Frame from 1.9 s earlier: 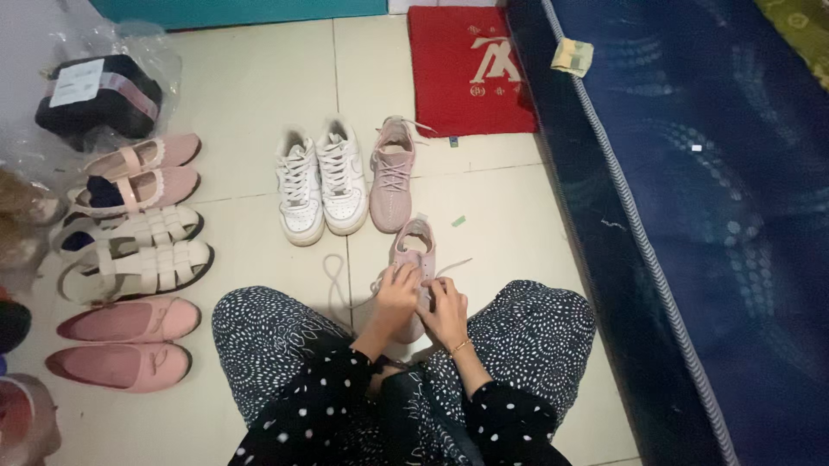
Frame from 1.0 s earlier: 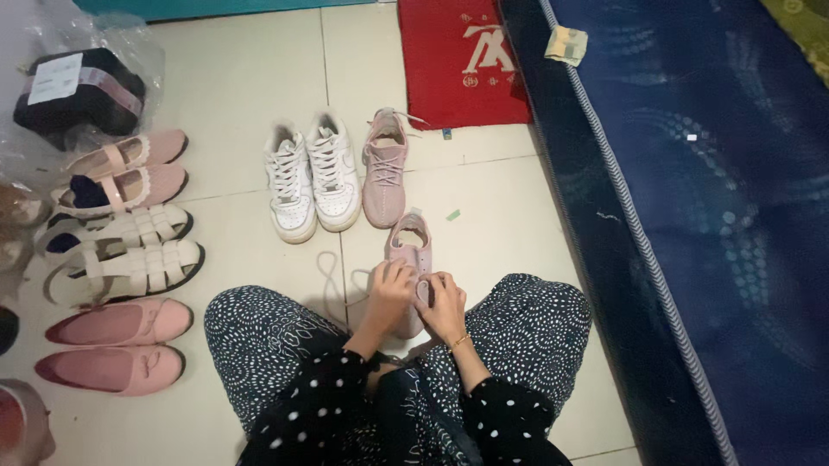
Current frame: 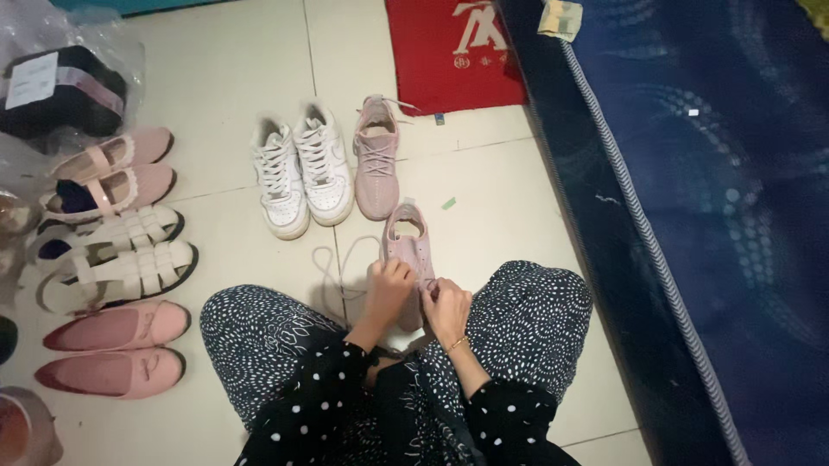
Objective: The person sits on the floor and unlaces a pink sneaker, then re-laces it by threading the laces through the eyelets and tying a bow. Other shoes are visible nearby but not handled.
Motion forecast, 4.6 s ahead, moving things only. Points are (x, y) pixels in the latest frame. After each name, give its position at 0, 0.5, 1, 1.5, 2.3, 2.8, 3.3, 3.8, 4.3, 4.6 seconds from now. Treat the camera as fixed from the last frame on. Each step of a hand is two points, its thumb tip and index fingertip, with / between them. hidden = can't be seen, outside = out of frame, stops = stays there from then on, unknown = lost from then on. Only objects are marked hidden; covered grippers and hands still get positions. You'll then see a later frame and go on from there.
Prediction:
pink knit sneaker: (407, 263) (411, 263) (413, 262) (415, 260) (416, 260) (416, 256) (418, 257) (426, 263) (423, 260) (423, 257)
pink shoelace: (364, 281) (366, 280) (361, 278) (372, 283) (417, 272) (458, 266) (451, 276) (457, 276) (425, 300) (435, 301)
left hand: (413, 284)/(412, 280) (413, 284)/(419, 279) (400, 287)/(402, 282) (378, 297)/(374, 279) (413, 294)/(409, 271) (409, 290)/(404, 265) (406, 291)/(404, 267) (419, 296)/(411, 272) (401, 285)/(401, 290) (404, 285)/(401, 265)
right hand: (425, 290)/(433, 292) (426, 286)/(430, 290) (433, 281)/(436, 282) (415, 287)/(414, 274) (435, 268)/(425, 266) (505, 243)/(504, 230) (418, 275)/(416, 270) (483, 268)/(482, 269) (425, 281)/(425, 275) (432, 282)/(429, 278)

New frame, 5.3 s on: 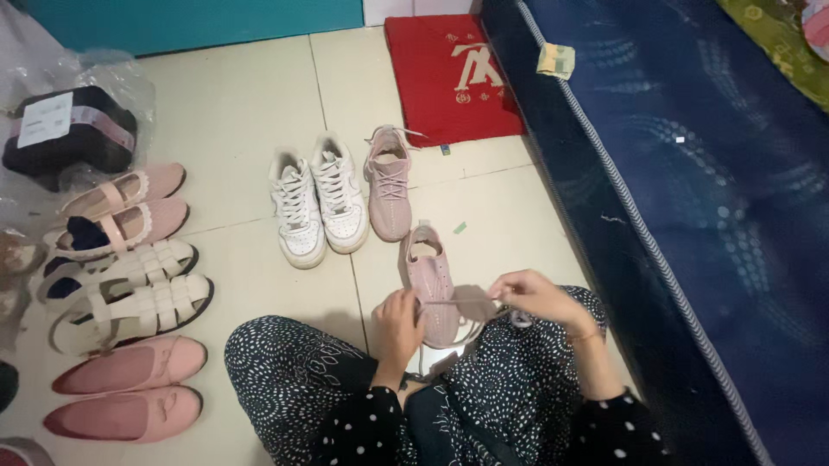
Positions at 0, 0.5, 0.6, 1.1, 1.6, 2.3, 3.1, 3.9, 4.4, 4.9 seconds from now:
pink shoelace: (464, 302) (479, 304) (480, 304) (477, 305) (478, 303) (521, 284) (466, 284) (447, 284) (456, 288) (448, 324)
left hand: (427, 313)/(416, 288) (408, 303)/(405, 300) (408, 303)/(406, 303) (414, 301)/(412, 301) (417, 307)/(409, 296) (301, 314)/(310, 310) (106, 303)/(111, 294) (117, 298)/(121, 292) (209, 275)/(212, 267) (342, 289)/(341, 276)
right hand: (495, 298)/(488, 301) (427, 305)/(427, 299) (425, 304)/(428, 299) (424, 304)/(424, 301) (434, 301)/(426, 294) (822, 227)/(803, 227) (803, 266)/(795, 275) (679, 248)/(670, 244) (729, 248)/(709, 249) (535, 249)/(534, 253)

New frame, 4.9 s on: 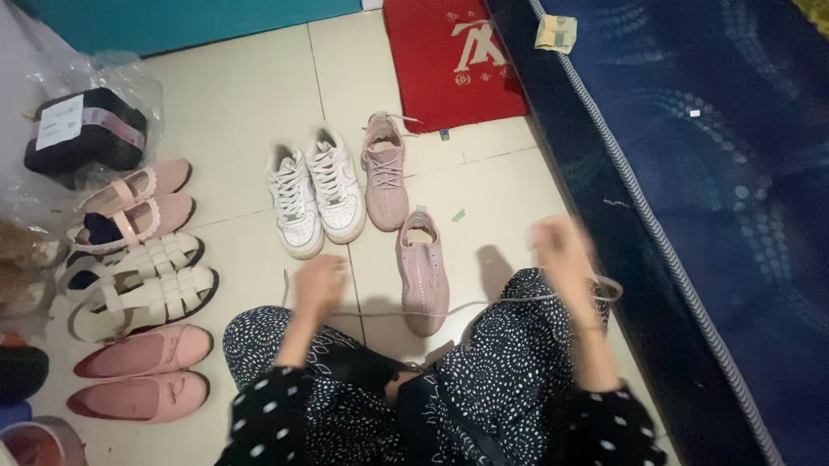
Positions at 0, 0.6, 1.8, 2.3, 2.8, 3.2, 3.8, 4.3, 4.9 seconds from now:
pink shoelace: (447, 308) (486, 299) (462, 296) (451, 302) (450, 304) (447, 302) (411, 298) (327, 296) (355, 278)
left hand: (343, 273)/(343, 260) (426, 260)/(431, 244) (439, 262)/(436, 251) (433, 303)/(428, 291) (435, 305)/(428, 291) (430, 306)/(425, 292) (367, 283)/(379, 279) (139, 259)/(145, 257) (396, 299)/(395, 294)
right hand: (536, 231)/(537, 235) (450, 283)/(447, 282) (455, 285)/(451, 282) (447, 288)/(447, 286) (447, 289)/(446, 289) (455, 289)/(454, 287) (457, 287)/(459, 274) (430, 298)/(443, 294) (435, 294)/(441, 291)

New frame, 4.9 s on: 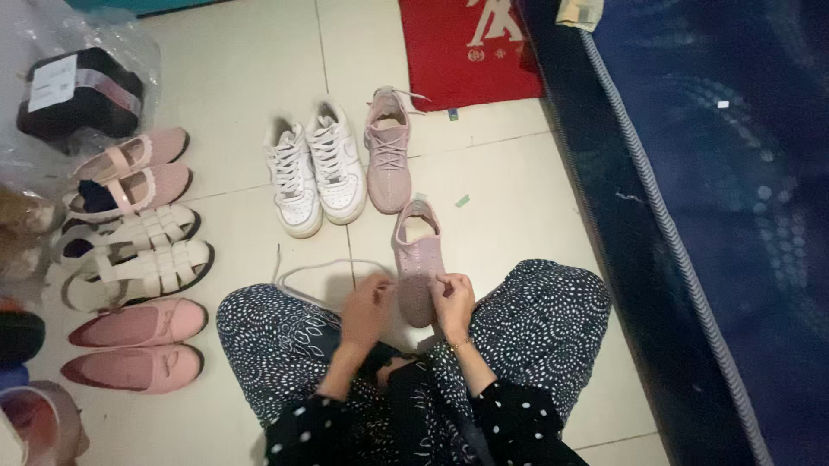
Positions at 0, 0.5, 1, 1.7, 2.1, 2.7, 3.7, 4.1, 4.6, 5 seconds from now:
pink shoelace: (350, 264) (357, 257) (358, 255) (359, 254) (358, 254) (361, 254) (362, 253) (362, 253) (362, 254) (461, 264)
left hand: (391, 287)/(390, 282) (424, 281)/(420, 279) (425, 279)/(420, 281) (428, 280)/(420, 281) (426, 276)/(421, 273) (425, 273)/(424, 273) (428, 278)/(425, 277) (427, 284)/(428, 277) (436, 286)/(440, 272) (439, 282)/(439, 265)
right hand: (432, 282)/(438, 279) (435, 281)/(440, 276) (434, 280)/(440, 274) (437, 281)/(439, 275) (437, 282)/(439, 275) (435, 281)/(441, 276) (436, 283)/(440, 279) (435, 282)/(440, 278) (444, 279)/(442, 280) (569, 245)/(570, 250)

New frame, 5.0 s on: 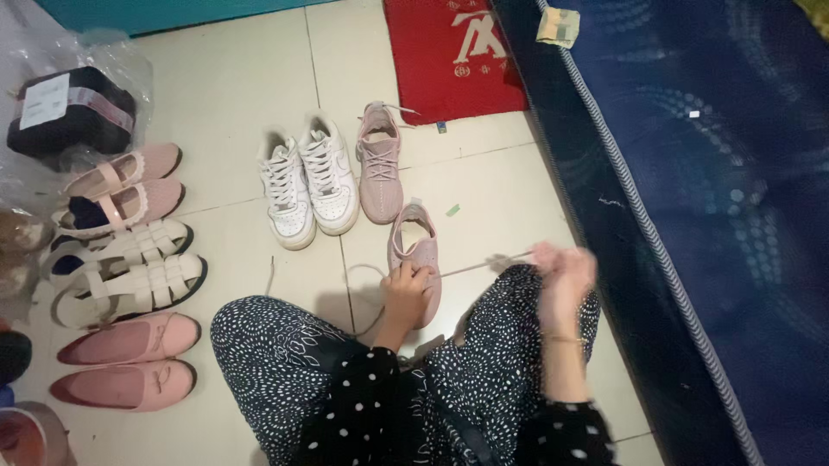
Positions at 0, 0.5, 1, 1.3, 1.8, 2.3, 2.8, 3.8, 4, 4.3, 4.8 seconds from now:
pink shoelace: (453, 272) (554, 250) (456, 281) (427, 289) (421, 283) (446, 293) (475, 288) (486, 286) stops
left hand: (432, 291)/(432, 273) (407, 289)/(411, 267) (136, 274)/(147, 271) (47, 267)/(62, 260) (325, 267)/(332, 261) (415, 279)/(415, 271) (409, 293)/(403, 284) (407, 291)/(404, 283) (407, 290)/(405, 282) stops
right hand: (557, 250)/(558, 255) outside/(811, 209) outside (759, 187)/(773, 164) (480, 258)/(493, 226) (475, 281)/(467, 275) (573, 253)/(572, 250) (423, 286)/(424, 284) (423, 286)/(423, 282) stops

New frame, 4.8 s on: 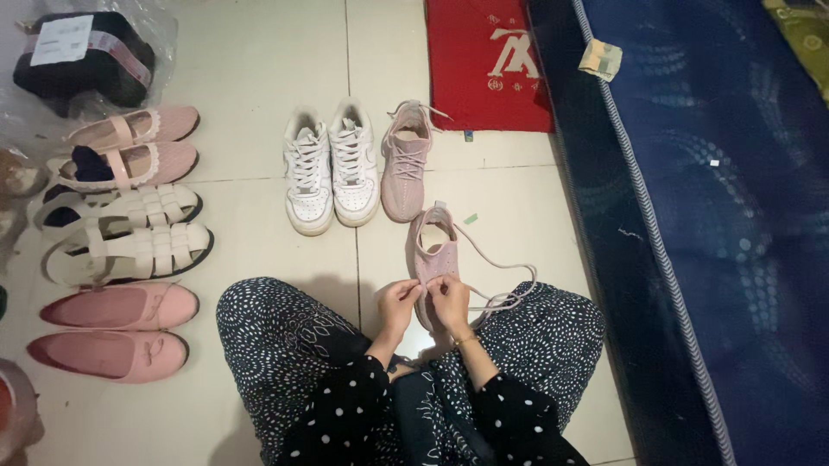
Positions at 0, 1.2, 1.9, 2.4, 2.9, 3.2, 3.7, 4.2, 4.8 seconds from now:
pink knit sneaker: (434, 267) (439, 269) (449, 275) (458, 279) (458, 279) (458, 279) (458, 279) (458, 279) (442, 265)
pink shoelace: (495, 299) (476, 294) (352, 275) (365, 273) (418, 284) (516, 318) (506, 286) (514, 307) (417, 278)
left hand: (420, 287)/(418, 281) (401, 277)/(403, 282) outside outside/(14, 189) (221, 120)/(232, 106) (541, 65)/(558, 42) (615, 54)/(614, 38) (546, 48)/(552, 48) (456, 295)/(456, 281)
right hand: (432, 284)/(432, 284) (423, 299)/(426, 271) (424, 304)/(434, 276) (477, 261)/(484, 253) (567, 179)/(566, 175) (667, 120)/(678, 101) (652, 102)/(661, 83) (684, 105)/(682, 96) (461, 282)/(463, 278)

